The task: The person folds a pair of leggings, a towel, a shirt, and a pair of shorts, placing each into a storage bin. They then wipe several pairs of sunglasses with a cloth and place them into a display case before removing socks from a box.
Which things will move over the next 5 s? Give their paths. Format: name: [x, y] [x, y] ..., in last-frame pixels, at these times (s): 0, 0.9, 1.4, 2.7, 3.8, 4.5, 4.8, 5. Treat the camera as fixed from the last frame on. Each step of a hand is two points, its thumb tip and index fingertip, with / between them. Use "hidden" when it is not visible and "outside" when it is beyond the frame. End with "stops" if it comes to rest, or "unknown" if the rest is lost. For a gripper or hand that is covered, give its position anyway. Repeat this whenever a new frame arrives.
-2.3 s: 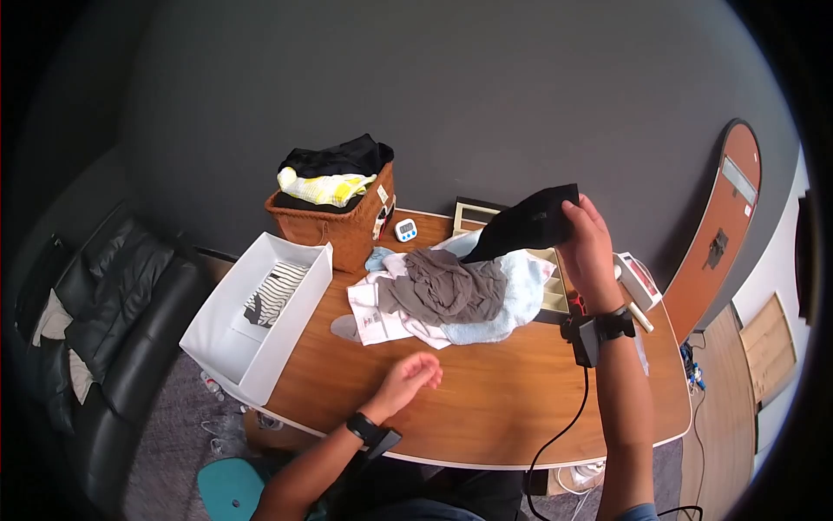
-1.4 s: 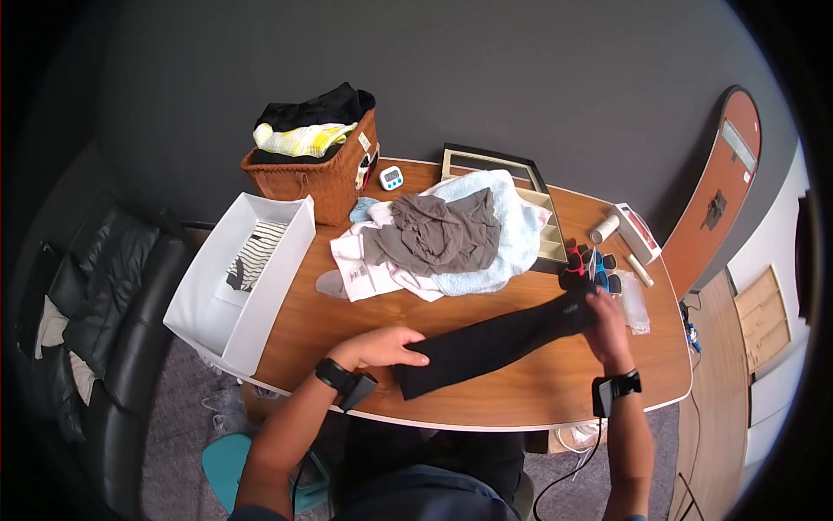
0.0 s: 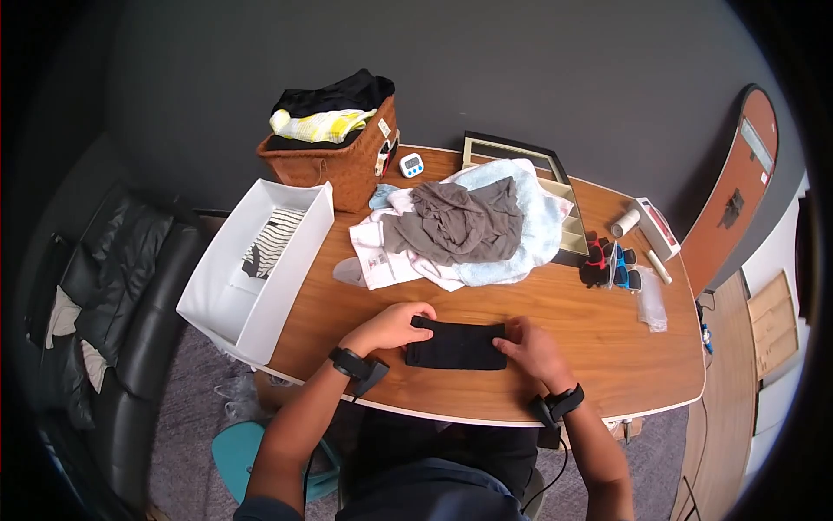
black fabric sleeve: [456, 346] [430, 348] [309, 257] [240, 289] stops
gray leggings: [450, 218] [450, 218] [450, 218] [450, 218] [462, 202] [486, 303] [492, 287] [492, 304]
left hand: [432, 335]/[431, 325] [429, 336]/[427, 323] [301, 250]/[306, 226] [241, 248]/[234, 240] [447, 149]/[454, 145] [440, 243]/[448, 242] [354, 215]/[363, 214] [361, 248]/[360, 242]
right hand: [502, 340]/[516, 326] [471, 338]/[467, 324] [479, 334]/[477, 329] [483, 336]/[473, 333] [479, 338]/[472, 324] [562, 290]/[553, 281] [609, 296]/[599, 293] [607, 306]/[598, 308]

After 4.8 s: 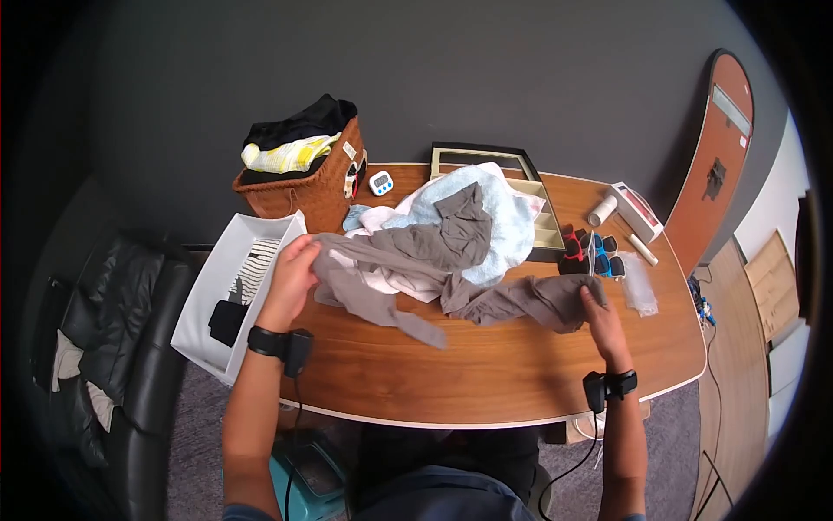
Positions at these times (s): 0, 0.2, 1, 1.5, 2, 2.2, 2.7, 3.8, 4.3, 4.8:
gray leggings: [462, 294] [465, 310] [524, 290] [455, 306] [493, 335] [498, 339] [495, 339] [480, 340] [485, 338] [490, 344]
left hand: [319, 242]/[328, 239] [332, 271]/[332, 265] [414, 307]/[430, 287] [277, 259]/[289, 247] [319, 312]/[319, 301] [326, 341]/[325, 315] [319, 321]/[318, 321] [317, 315]/[316, 314] [308, 290]/[309, 295] [315, 287]/[312, 282]
right hand: [584, 288]/[575, 286] [582, 298]/[574, 301] [678, 260]/[663, 250] [640, 329]/[632, 324] [646, 335]/[650, 326] [646, 337]/[658, 321] [638, 356]/[638, 351] [662, 316]/[662, 318] [658, 328]/[658, 327] [653, 310]/[662, 295]

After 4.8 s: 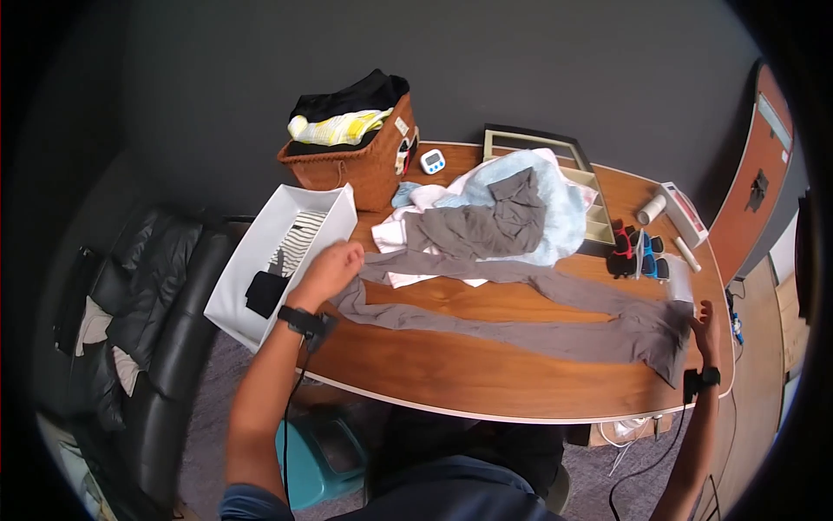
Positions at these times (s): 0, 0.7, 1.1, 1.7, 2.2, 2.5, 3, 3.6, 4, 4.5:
gray leggings: [534, 336] [524, 335] [526, 337] [525, 347] [522, 346] [534, 349] [545, 353] [521, 353] [521, 353] [540, 356]
left hand: [361, 263]/[359, 257] [331, 284]/[331, 275] [342, 291]/[336, 280] [320, 294]/[326, 289] [329, 299]/[329, 286] [323, 302]/[325, 290] [325, 292]/[328, 293] [340, 300]/[340, 296] [325, 293]/[328, 287] [345, 260]/[353, 249]
right hand: [692, 319]/[702, 305] [694, 352]/[695, 353] [691, 355]/[693, 343] [703, 353]/[699, 350] [700, 364]/[700, 357] [697, 370]/[698, 362] [679, 361]/[682, 353] [690, 362]/[693, 357] [691, 362]/[693, 356] [705, 330]/[713, 316]

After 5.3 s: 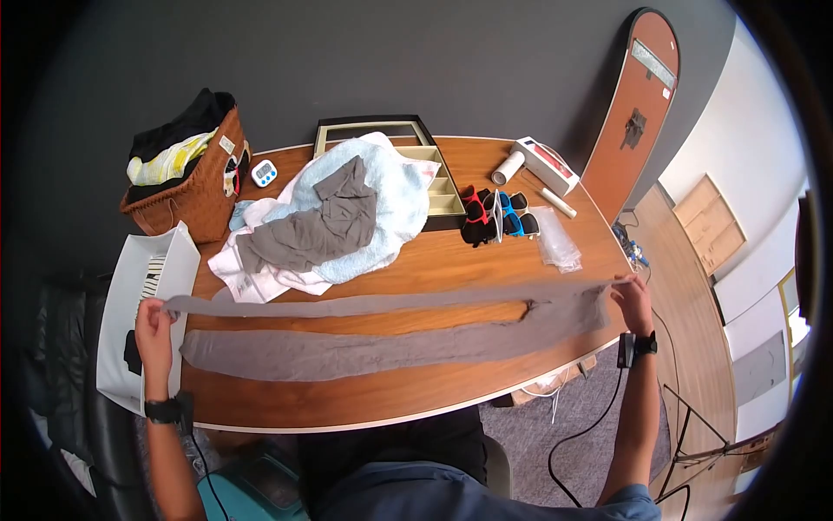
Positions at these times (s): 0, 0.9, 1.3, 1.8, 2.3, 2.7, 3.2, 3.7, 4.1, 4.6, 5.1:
gray leggings: [410, 348] [382, 349] [382, 349] [394, 348] [395, 349] [386, 349] [370, 352] [387, 349] [416, 346] [421, 344] [412, 347]
left hand: [161, 311]/[162, 304] [186, 346]/[183, 334] [191, 346]/[185, 334] [191, 346]/[186, 332] [193, 345]/[191, 332] [195, 366]/[204, 353] [166, 329]/[168, 324] [194, 343]/[192, 341] [201, 350]/[194, 335] [222, 348]/[218, 342] [257, 341]/[258, 335]
right hand: [623, 282]/[621, 280] [610, 302]/[613, 296] [623, 297]/[623, 300] [621, 303]/[621, 300] [623, 305]/[627, 289] [515, 326]/[512, 309] [470, 333]/[469, 319] [468, 329]/[466, 315] [607, 290]/[619, 277] [613, 314]/[615, 315] [621, 263]/[623, 238]

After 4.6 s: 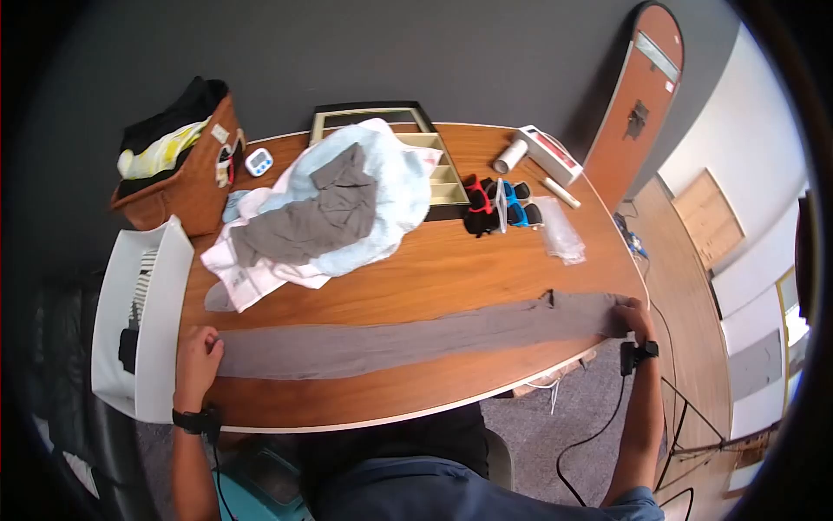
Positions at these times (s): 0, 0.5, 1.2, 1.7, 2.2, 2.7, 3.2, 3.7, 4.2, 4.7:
gray leggings: [423, 339] [414, 343] [365, 354] [333, 356] [315, 354] [334, 348] [324, 356] [340, 346] [342, 347] [310, 355]
left hand: [218, 346]/[213, 340] [253, 340]/[254, 332] [334, 326]/[352, 315] [230, 330]/[240, 316] [214, 336]/[216, 333] [227, 352]/[215, 333] [272, 333]/[288, 334] [269, 352]/[260, 335] [303, 343]/[294, 323] [250, 362]/[247, 349]
right hand: [616, 308]/[618, 309] [631, 259]/[633, 234] [393, 350]/[365, 309] [435, 345]/[435, 326] [439, 336]/[447, 330] [467, 304]/[467, 290] [348, 314]/[337, 296] [415, 307]/[419, 286] [399, 321]/[418, 315] [373, 329]/[399, 323]

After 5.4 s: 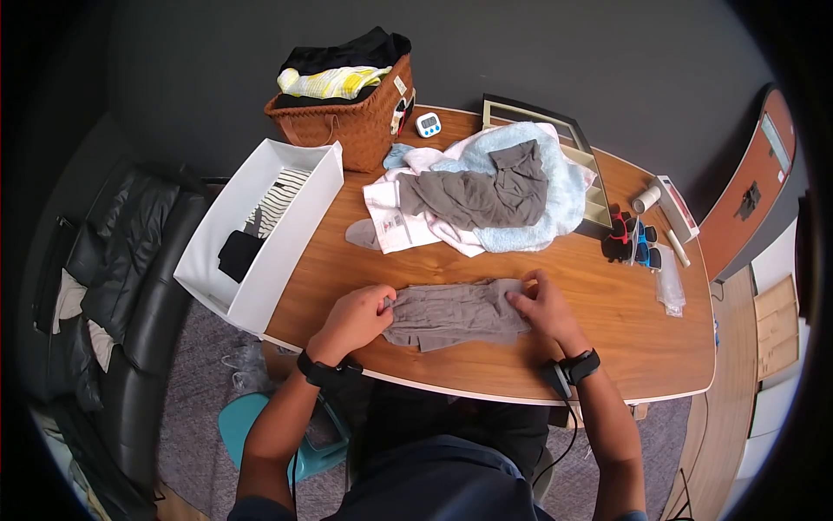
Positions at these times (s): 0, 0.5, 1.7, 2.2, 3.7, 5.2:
gray leggings: [456, 314] [495, 310] [426, 320] [205, 243] [241, 273] [241, 273]
second gray leggings: [488, 197] [488, 197] [488, 197] [488, 197] [502, 188] [506, 298]
left hand: [389, 311]/[390, 300] [425, 303]/[426, 294] [427, 314]/[430, 282] [211, 222]/[212, 219] [453, 179]/[456, 177] [392, 281]/[384, 257]
right hand: [518, 297]/[525, 283] [555, 282]/[557, 260] [442, 301]/[441, 273] [459, 305]/[458, 287] [468, 295]/[460, 283] [619, 344]/[621, 318]

